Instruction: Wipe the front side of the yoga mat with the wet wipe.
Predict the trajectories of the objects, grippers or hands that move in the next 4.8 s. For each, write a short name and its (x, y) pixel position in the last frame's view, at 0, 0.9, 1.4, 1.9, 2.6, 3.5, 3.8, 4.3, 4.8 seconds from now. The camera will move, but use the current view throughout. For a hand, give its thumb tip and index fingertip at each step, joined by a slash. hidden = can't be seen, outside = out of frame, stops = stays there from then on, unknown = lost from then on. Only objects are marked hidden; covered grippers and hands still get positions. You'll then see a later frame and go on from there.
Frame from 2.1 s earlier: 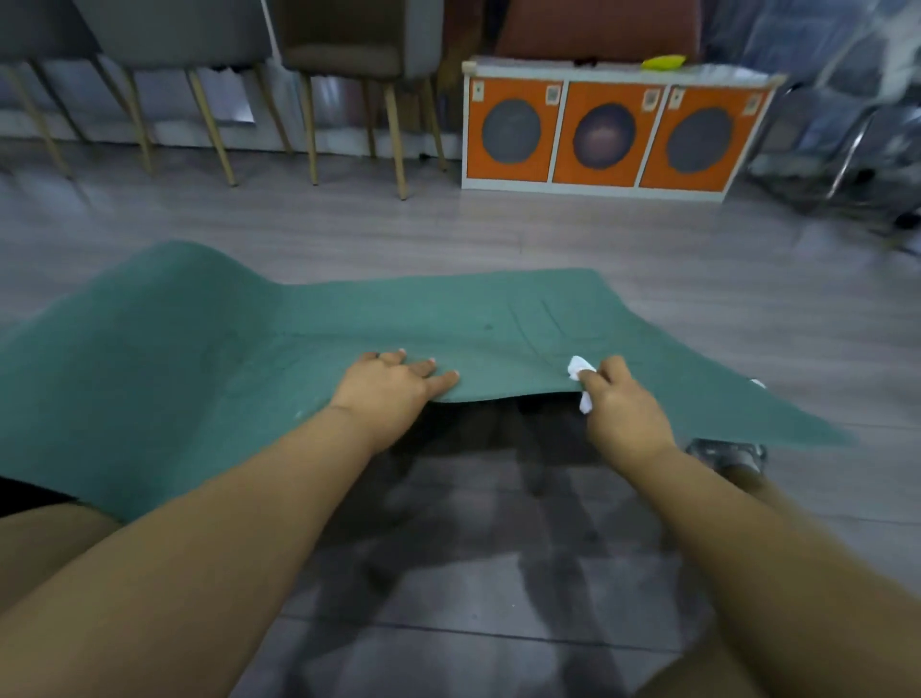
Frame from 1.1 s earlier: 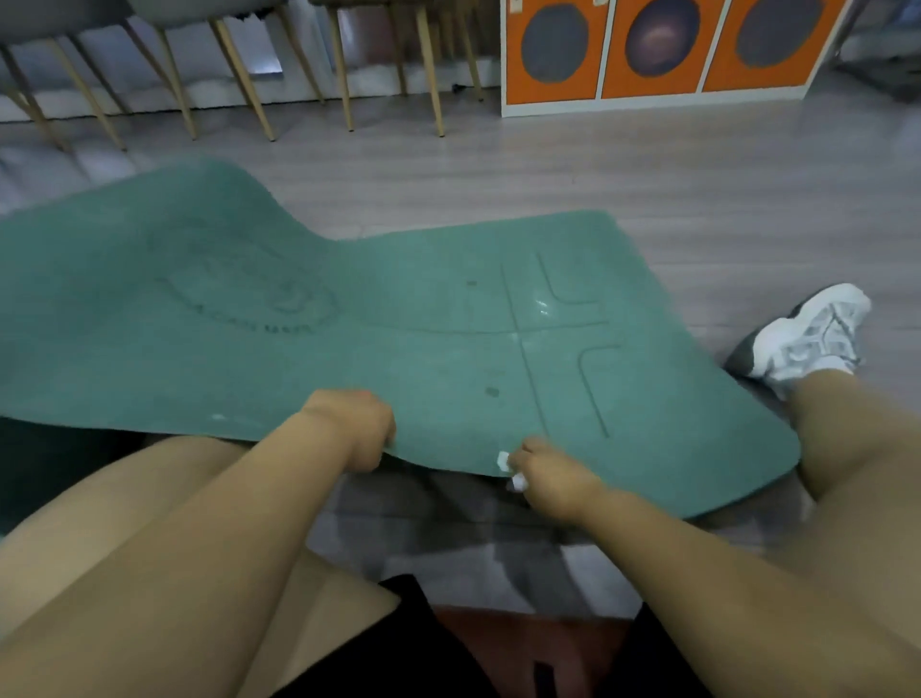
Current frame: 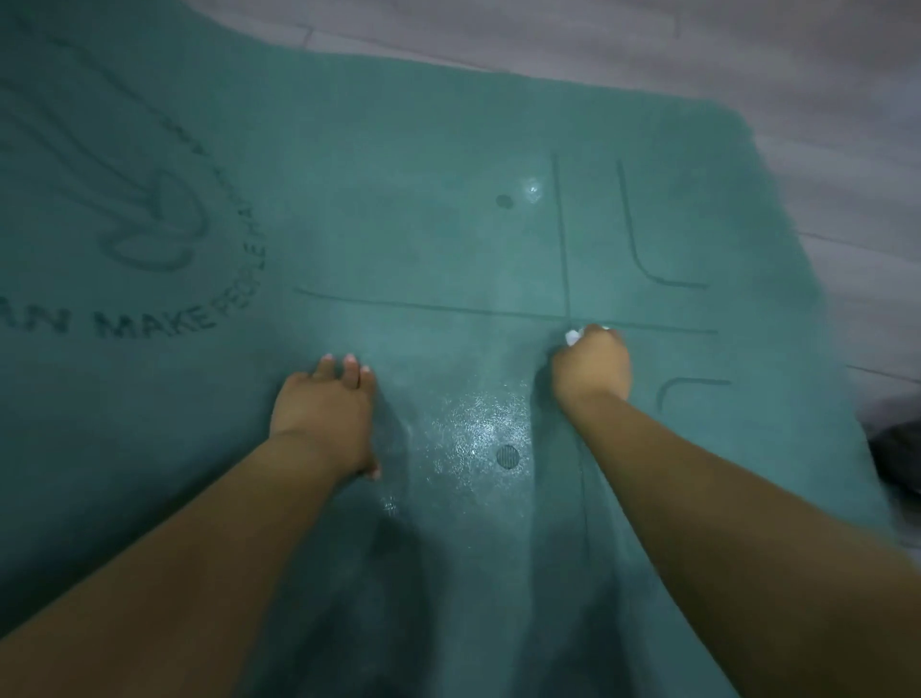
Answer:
white wet wipe: (574, 338) (462, 428) (431, 532) (389, 641) (502, 600) (570, 681) (782, 627) (715, 532) (680, 440)
left hand: (381, 465)/(368, 356) (384, 465)/(370, 358) (384, 460)/(376, 387) (383, 538)/(377, 439) (366, 577)/(369, 478) (437, 645)/(440, 559) (485, 633)/(451, 569) (524, 550)/(521, 482) (513, 480)/(504, 407)
right hand: (577, 339)/(582, 334) (467, 463)/(447, 449) (459, 584)/(441, 551) outside/(396, 656) (527, 647)/(502, 612) outside/(552, 668) (792, 652)/(773, 629) (718, 559)/(703, 526) (691, 460)/(671, 433)

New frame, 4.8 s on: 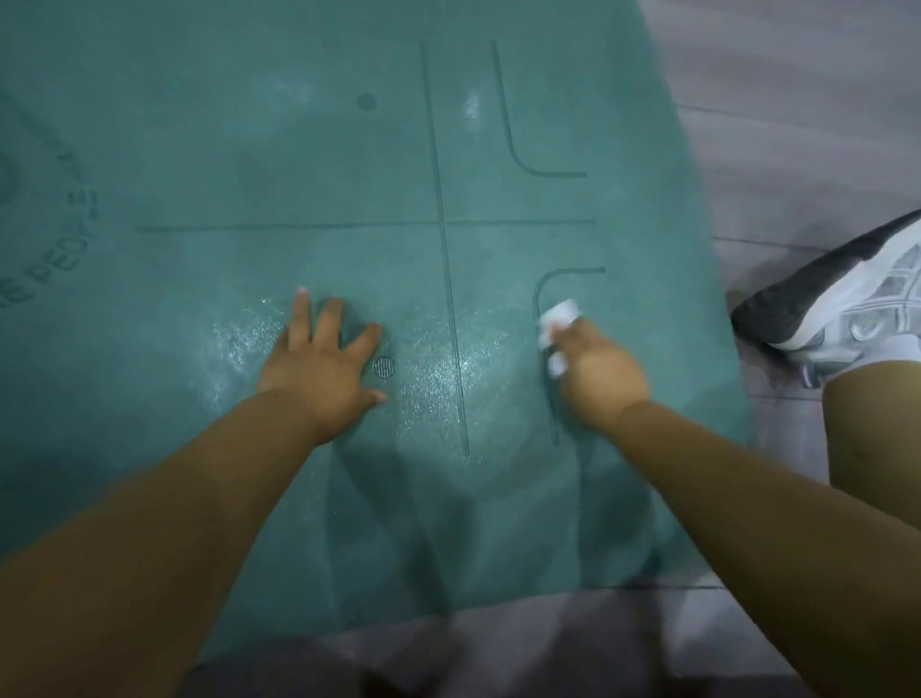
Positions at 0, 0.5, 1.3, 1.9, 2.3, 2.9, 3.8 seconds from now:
white wet wipe: (557, 327) (471, 289) (653, 224) (657, 224) (672, 254) (632, 370) (633, 407)
left hand: (388, 385)/(377, 316) (393, 362)/(383, 311) (436, 364)/(399, 314) (482, 379)/(448, 306) (482, 379)/(448, 308) (460, 441)/(445, 376) (470, 473)/(446, 401)
right hand: (565, 344)/(551, 322) (492, 316)/(476, 306) (647, 257)/(647, 241) (663, 249)/(653, 235) (669, 275)/(675, 266) (625, 380)/(632, 376) (636, 402)/(628, 388)

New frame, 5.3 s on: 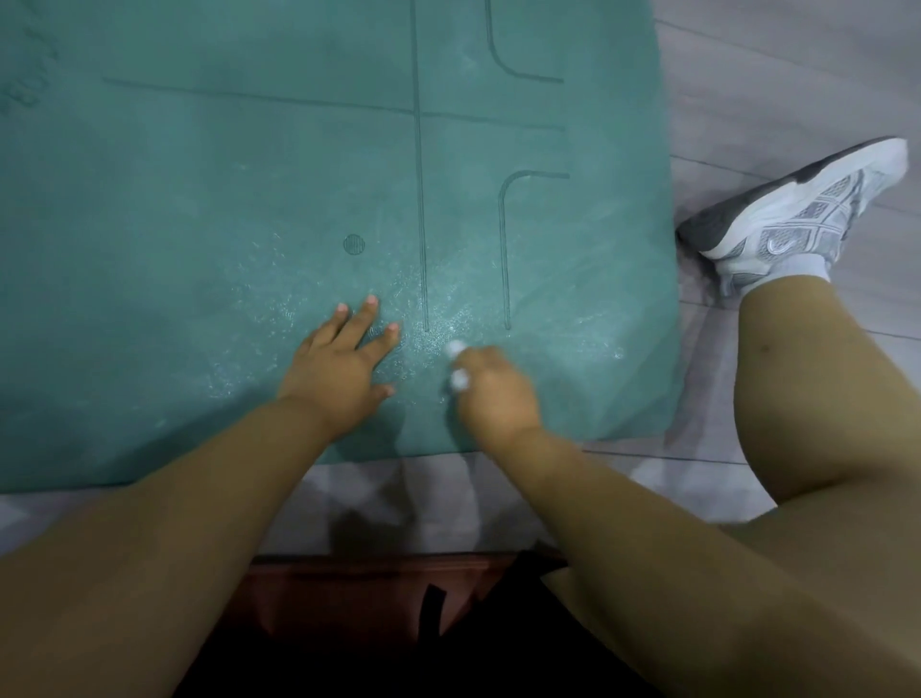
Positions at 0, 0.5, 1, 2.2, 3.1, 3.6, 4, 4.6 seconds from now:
green yoga mat: (317, 209) (317, 209) (317, 209) (317, 209) (258, 113) outside outside outside
white wet wipe: (458, 363) (415, 402) (492, 410) (528, 325) (520, 385) (601, 295) (609, 150) (575, 239)
left hand: (395, 381)/(395, 314) (366, 391)/(374, 327) (375, 376)/(371, 329) (388, 384)/(373, 335) (408, 369)/(449, 342) (454, 219)/(501, 190) outside (204, 13)/outside
right hand: (463, 381)/(454, 345) (420, 413)/(410, 389) (492, 419)/(494, 402) (537, 337)/(534, 318) (524, 419)/(524, 374) (614, 325)/(604, 267) (568, 278)/(587, 187) (584, 330)/(570, 246)

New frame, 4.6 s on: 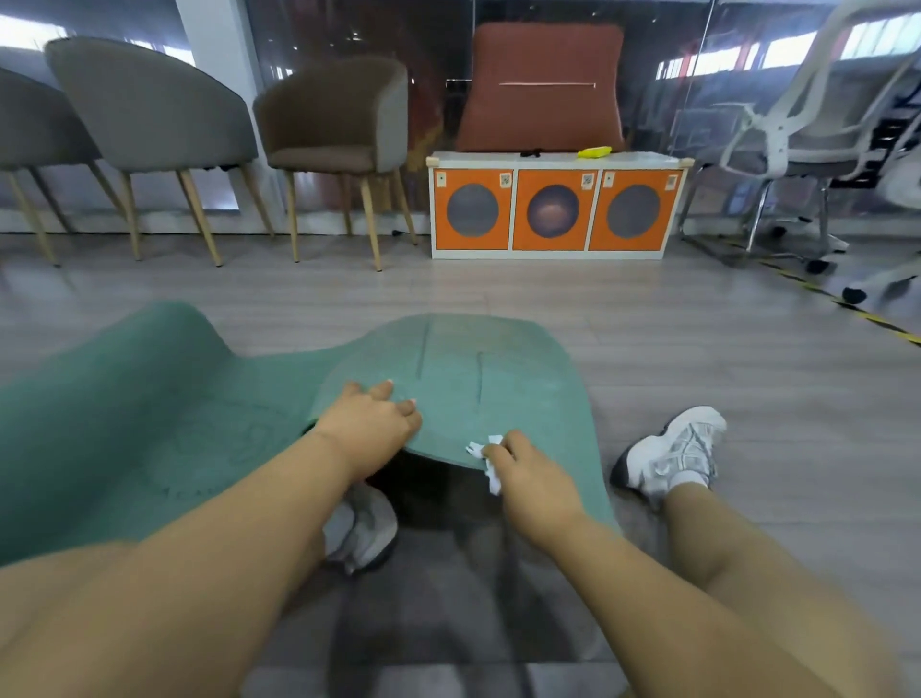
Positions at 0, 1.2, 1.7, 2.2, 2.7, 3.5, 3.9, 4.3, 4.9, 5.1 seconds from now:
green yoga mat: (273, 410) (304, 440) (323, 483) stops
white wet wipe: (488, 458) (485, 510) (438, 451) (479, 458) (452, 516) (509, 480) (480, 580) (476, 659) (412, 612) (468, 490)
left hand: (392, 419)/(418, 407) (364, 518)/(376, 508) (369, 527)/(387, 470) (405, 526)/(389, 467) (405, 525)/(390, 469) (400, 568)/(398, 518) (397, 570)/(395, 520) (391, 595)/(393, 546) (355, 578)/(357, 534) (355, 583)/(357, 538)
right hand: (503, 491)/(488, 461) (496, 515)/(490, 519) (445, 456)/(440, 444) (486, 464)/(483, 454) (461, 519)/(448, 507) (515, 484)/(510, 477) (485, 572)/(476, 572) (479, 655)/(467, 653) (428, 606)/(414, 607) (470, 497)/(468, 488)

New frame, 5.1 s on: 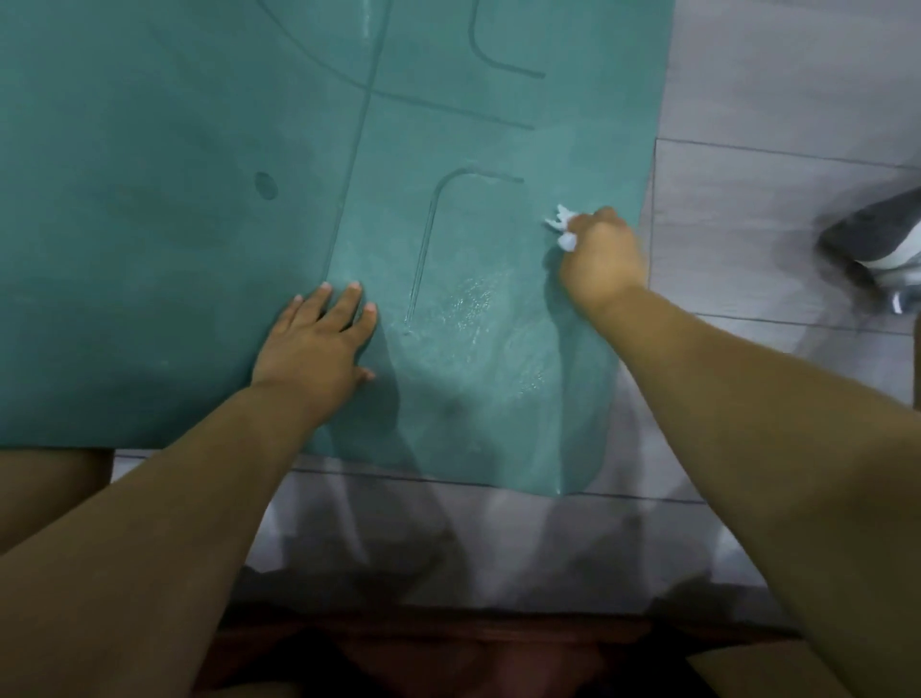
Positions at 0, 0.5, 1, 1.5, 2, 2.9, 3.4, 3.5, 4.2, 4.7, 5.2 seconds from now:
green yoga mat: (302, 202) (302, 202) (302, 202) (302, 202) (302, 202) (178, 124) outside outside outside outside outside
white wet wipe: (563, 226) (489, 254) (457, 321) (608, 376) (571, 430) (453, 452) (913, 212) outside outside outside (544, 290)
left hand: (376, 365)/(373, 294) (347, 371)/(357, 305) (326, 387)/(330, 320) (348, 413)/(343, 338) (347, 447)/(361, 370) (311, 443)/(325, 423) (201, 362)/(266, 232) (259, 354)/(336, 181) outside (551, 249)/(544, 204) (270, 218)/(321, 161)
right hand: (566, 242)/(561, 221) (495, 260)/(485, 254) (468, 334)/(448, 310) (615, 395)/(608, 365) (584, 437)/(577, 415) (448, 439)/(449, 413) outside unknown

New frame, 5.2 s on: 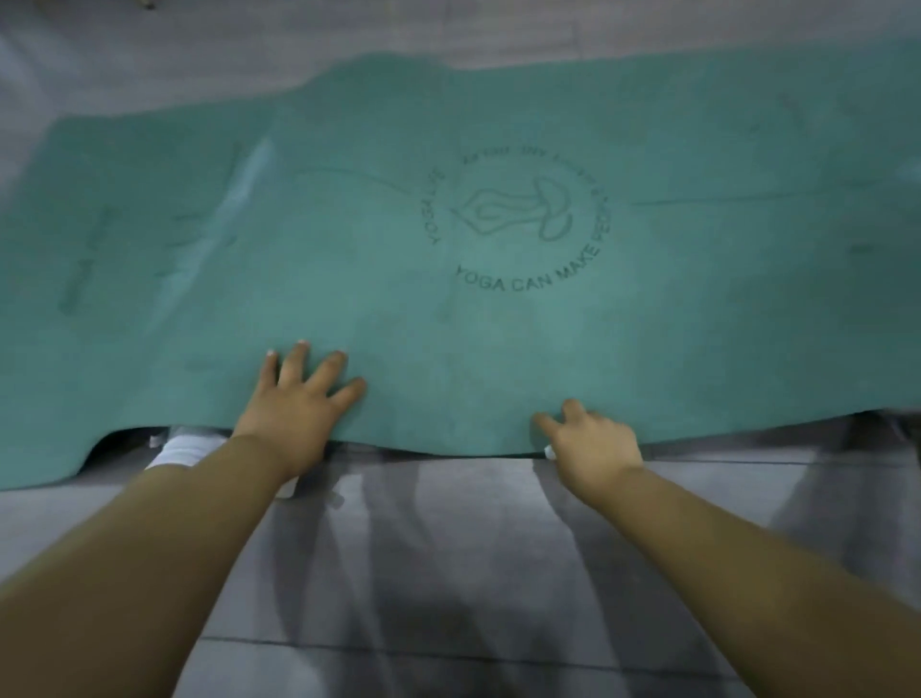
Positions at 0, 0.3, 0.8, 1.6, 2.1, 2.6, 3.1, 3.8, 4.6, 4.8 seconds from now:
green yoga mat: (497, 237) (507, 224) (652, 164) (585, 286) (584, 255) (727, 215) (662, 319) (485, 394) (490, 301) hidden
white wet wipe: (550, 452) (602, 363) outside (570, 518) (698, 356) outside (628, 523) (361, 640) hidden hidden
left hand: (324, 417)/(363, 370) (343, 412)/(380, 372) (663, 371)/(678, 335) (349, 589)/(362, 474) (429, 507)/(458, 466) (753, 559)/(731, 495) (408, 578)/(425, 532) (293, 530)/(333, 496) (305, 411)/(348, 323) (462, 401)/(557, 203)
right hand: (545, 438)/(540, 413) (614, 353)/(608, 347) outside (567, 517)/(578, 496) (733, 363)/(718, 369) outside (621, 521)/(630, 503) (301, 674)/(373, 622) unknown

